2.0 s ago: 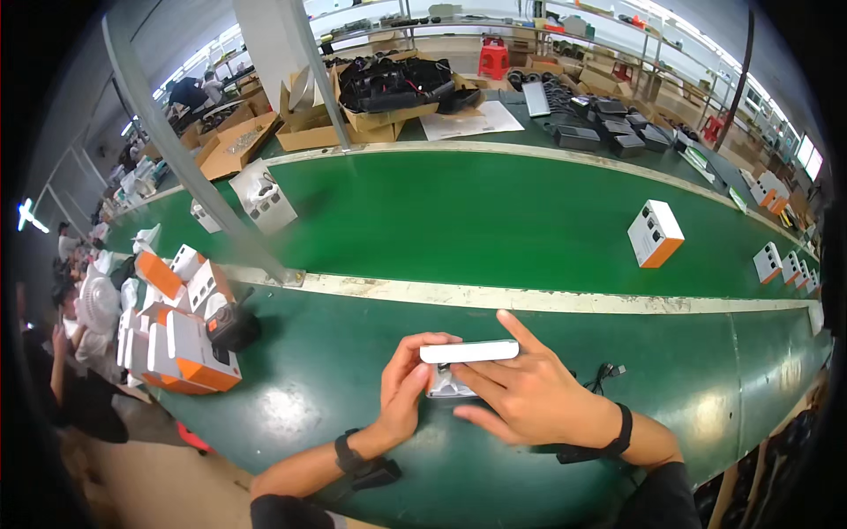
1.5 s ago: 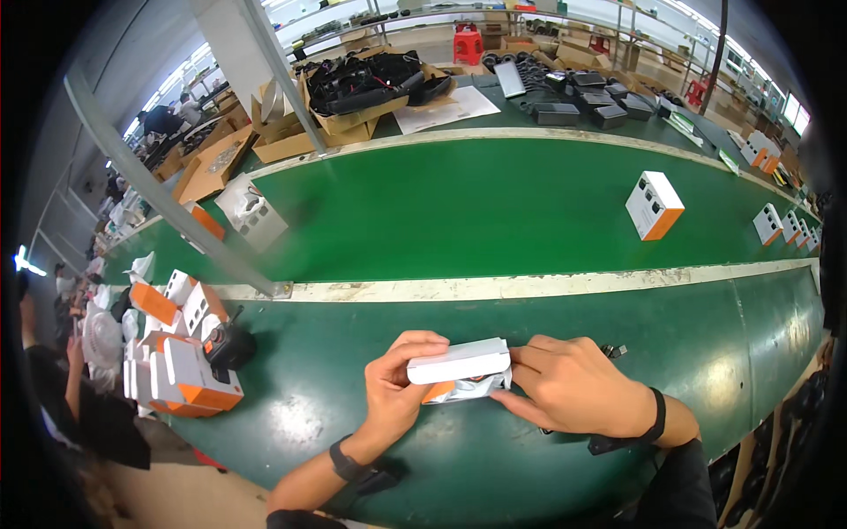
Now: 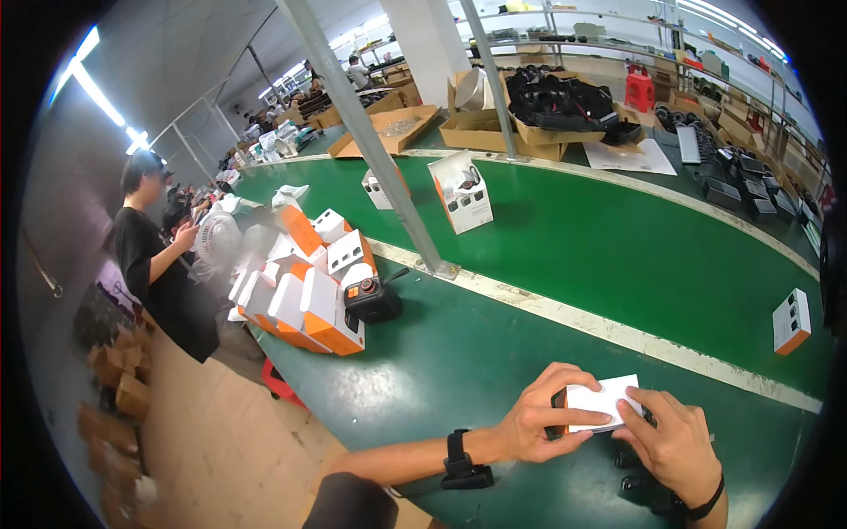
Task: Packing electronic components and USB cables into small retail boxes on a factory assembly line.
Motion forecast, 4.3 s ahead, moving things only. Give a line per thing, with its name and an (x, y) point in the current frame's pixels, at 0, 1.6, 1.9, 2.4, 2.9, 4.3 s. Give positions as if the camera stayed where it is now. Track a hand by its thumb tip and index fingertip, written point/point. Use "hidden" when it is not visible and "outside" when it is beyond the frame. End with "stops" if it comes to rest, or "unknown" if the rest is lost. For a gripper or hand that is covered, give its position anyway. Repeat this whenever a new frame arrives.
white and orange retail box: (596, 405) (595, 379) (594, 374) (622, 354) (757, 298) (793, 317)
white and orange retail box: (463, 196) (463, 196) (463, 196) (463, 196) (579, 261) (600, 400)
left hand: (585, 433)/(610, 413) (549, 379)/(560, 378) (550, 381)/(557, 379) (533, 299)/(512, 251) (550, 285)/(538, 251) (573, 413)/(581, 373)
right hand: (621, 442)/(628, 409) (608, 431)/(602, 397) (610, 426)/(605, 393) (633, 387)/(638, 341) (760, 322)/(773, 302) (613, 419)/(605, 388)

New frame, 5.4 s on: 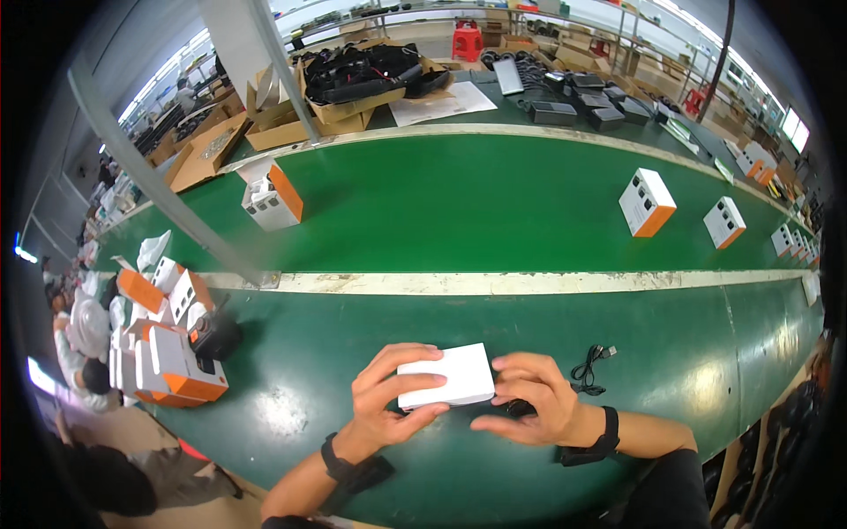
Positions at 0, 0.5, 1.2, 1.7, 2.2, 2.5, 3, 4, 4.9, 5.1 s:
white and orange retail box: (446, 377) (446, 375) (638, 202) stops
white and orange retail box: (271, 197) (271, 197) (298, 191) (451, 327) (458, 334) (438, 333) (432, 335) (448, 338) (451, 343) (455, 341)
coiled black USB cable: (590, 364) (590, 364) (590, 364) (579, 363) (474, 358) (468, 322) (430, 311) hidden hidden hidden
left hand: (452, 408)/(448, 375) (432, 421)/(452, 380) (311, 197)/(252, 181) (452, 359)/(371, 282) (460, 340)/(433, 298) (455, 343)/(430, 308) (445, 341)/(427, 308) (432, 327)/(436, 305) (460, 363)/(444, 313) (457, 359)/(445, 314)
right hand: (484, 405)/(494, 388) (477, 401)/(477, 367) (608, 270)/(605, 253) (593, 351)/(588, 343) (543, 389)/(509, 368) (500, 363)/(475, 323) (471, 319)/(445, 298) (487, 368)/(488, 352) (507, 360)/(495, 342) (503, 373)/(504, 354)

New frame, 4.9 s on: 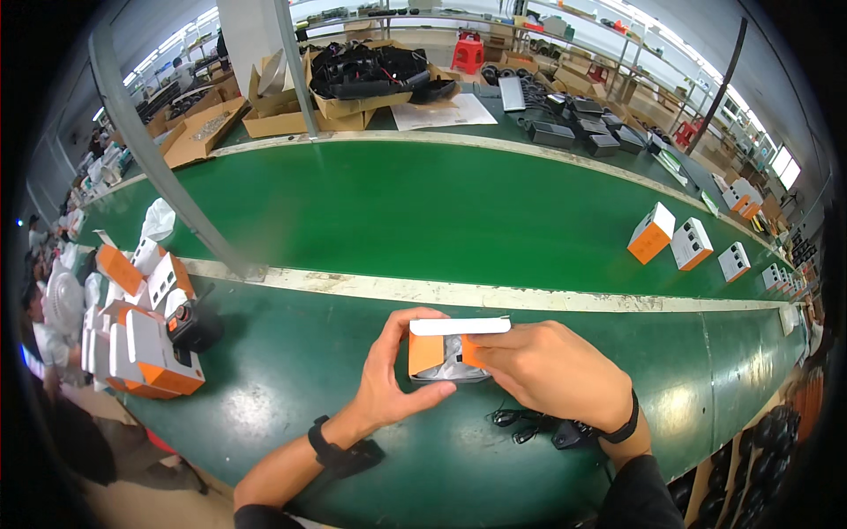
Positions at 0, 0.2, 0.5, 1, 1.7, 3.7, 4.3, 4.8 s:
white and orange retail box: (453, 350) (463, 346) (469, 343) (485, 341) (474, 329) (598, 221) (626, 228) (639, 233)
left hand: (454, 371)/(442, 320) (450, 367)/(441, 322) (457, 367)/(445, 323) (452, 387)/(451, 355) (447, 368)/(456, 346) (282, 216)/(246, 196) (269, 198)/(232, 191) (256, 195)/(233, 207)
right hand: (501, 370)/(491, 352) (498, 382)/(500, 364) (490, 367)/(502, 351) (482, 369)/(473, 341) (492, 357)/(467, 331) (631, 226)/(621, 223) (665, 242)/(658, 237) (665, 244)/(658, 239)

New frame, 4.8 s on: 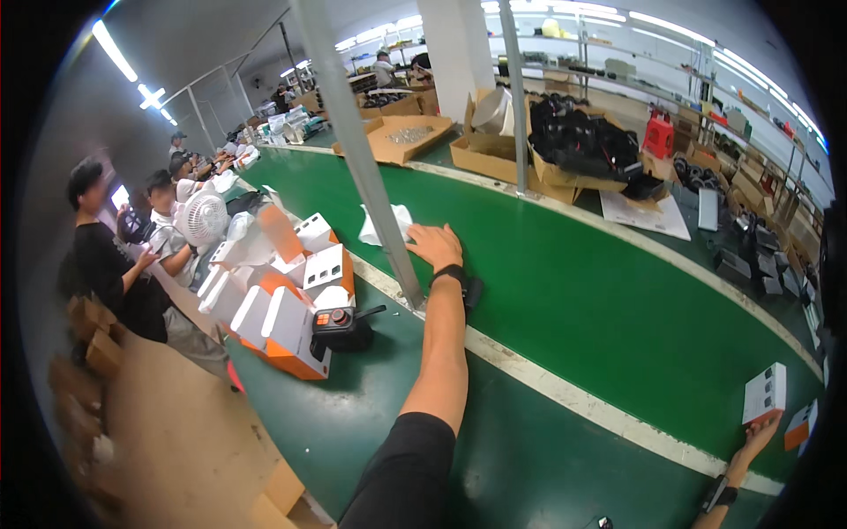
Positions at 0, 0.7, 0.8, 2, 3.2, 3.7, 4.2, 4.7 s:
white plastic wrapping bag: (385, 226) (277, 237) (268, 228) hidden hidden hidden hidden hidden
left hand: (444, 224)/(416, 225) (231, 275)/(228, 253) (223, 267)/(221, 242) (314, 511)/(308, 495) outside outside outside outside
right hand: (777, 413)/(774, 405) (771, 407)/(768, 401) (770, 407)/(769, 402) (730, 471)/(745, 455) (718, 483)/(735, 468) (722, 485)/(738, 469) (724, 481)/(739, 463) (731, 480)/(743, 464)

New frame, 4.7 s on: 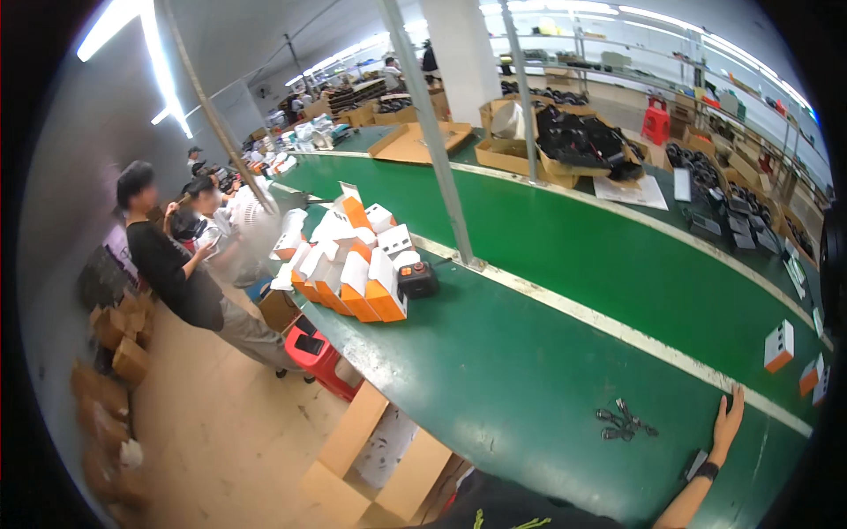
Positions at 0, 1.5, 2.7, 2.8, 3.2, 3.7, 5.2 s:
left hand: (406, 510)/(412, 513) (570, 434)/(570, 433) (428, 486)/(419, 510) (430, 485)/(421, 509) (432, 488)/(418, 509) (437, 487)/(419, 501) (532, 462)/(521, 468)

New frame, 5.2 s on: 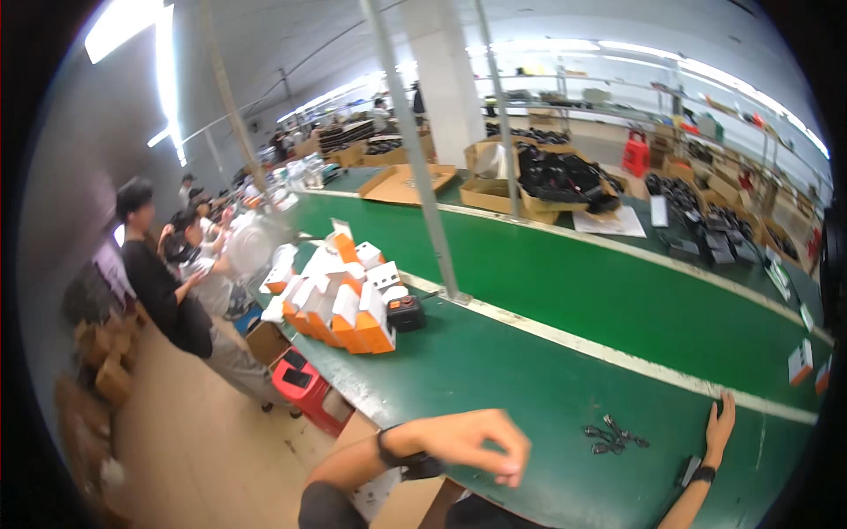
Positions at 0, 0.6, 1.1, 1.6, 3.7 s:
left hand: (519, 468)/(510, 476) (564, 345)/(578, 355) (559, 352)/(571, 357) (546, 347)/(555, 354) (547, 344)/(561, 354)

